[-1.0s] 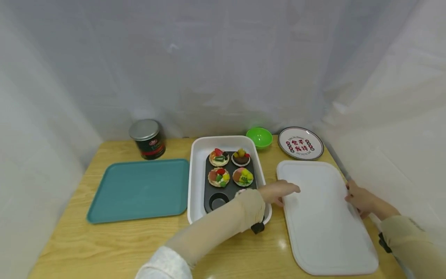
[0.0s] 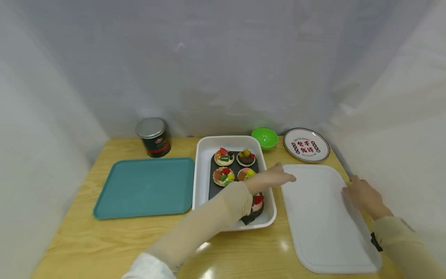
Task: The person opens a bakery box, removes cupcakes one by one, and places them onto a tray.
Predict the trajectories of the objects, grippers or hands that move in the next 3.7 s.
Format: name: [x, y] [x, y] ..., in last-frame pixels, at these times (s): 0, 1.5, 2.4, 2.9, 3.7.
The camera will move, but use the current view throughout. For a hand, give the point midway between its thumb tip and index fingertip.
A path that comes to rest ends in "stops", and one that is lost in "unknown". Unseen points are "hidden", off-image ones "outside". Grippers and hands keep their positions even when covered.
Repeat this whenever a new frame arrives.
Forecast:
cream cupcake with strawberry and dark berries: [224, 157] [227, 161] [230, 158] [228, 155] [210, 139]
left hand: [279, 169] [223, 153] [222, 157] [222, 154] [205, 140]
right hand: [338, 183] [252, 161] stops

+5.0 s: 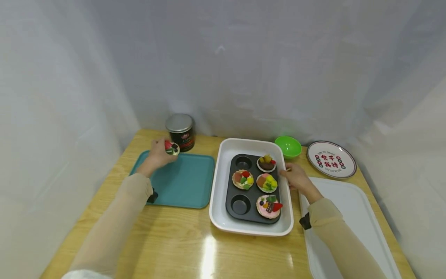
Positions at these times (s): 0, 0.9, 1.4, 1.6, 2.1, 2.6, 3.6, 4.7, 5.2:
cream cupcake with strawberry and dark berries: [171, 148] [156, 152] [154, 155] stops
cupcake with red, yellow and green fruit: [242, 179] [242, 179] [242, 179] [242, 179] [242, 179] [244, 179] [245, 179] [239, 159] [209, 150]
left hand: [169, 147] [153, 150] [183, 133] [213, 137] [243, 160] [244, 173] [239, 178] [235, 157] [207, 149]

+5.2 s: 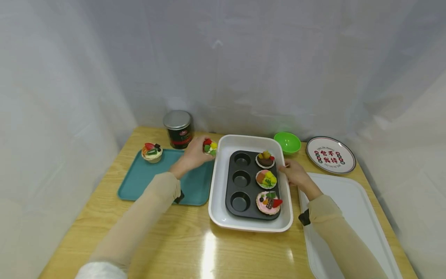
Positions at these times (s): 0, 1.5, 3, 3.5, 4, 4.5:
cupcake with red, yellow and green fruit: [208, 147] [179, 152] [176, 155] stops
pink frosted cupcake: [269, 202] [269, 202] [269, 202] [272, 204] [273, 205] [274, 192]
left hand: [206, 147] [177, 149] [268, 204] [265, 204] [264, 203] [266, 192]

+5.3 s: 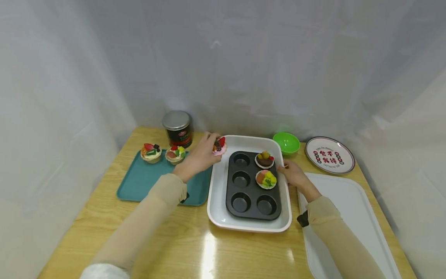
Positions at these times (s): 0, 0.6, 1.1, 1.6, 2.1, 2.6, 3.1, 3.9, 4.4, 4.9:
pink frosted cupcake: [218, 146] [201, 150] [201, 152] stops
left hand: [216, 146] [198, 149] [196, 152] [198, 152] [226, 142] [265, 163] [265, 177] [261, 180] [262, 176] [264, 172]

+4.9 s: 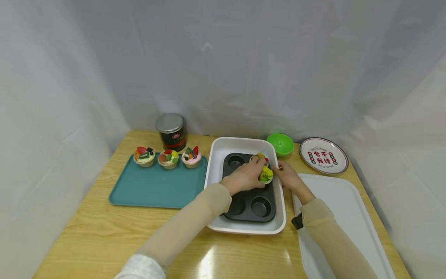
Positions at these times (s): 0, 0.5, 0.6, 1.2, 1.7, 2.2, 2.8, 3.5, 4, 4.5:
cupcake with yellow fruit and green leaf: [265, 175] [261, 166] [259, 164] [222, 158] [193, 161] [165, 167] [148, 174] [146, 175] [150, 178] [150, 178]
left hand: [258, 174] [256, 165] [254, 164] [218, 155] [191, 158] [163, 164] [147, 171] [144, 172] [147, 158] [176, 124]

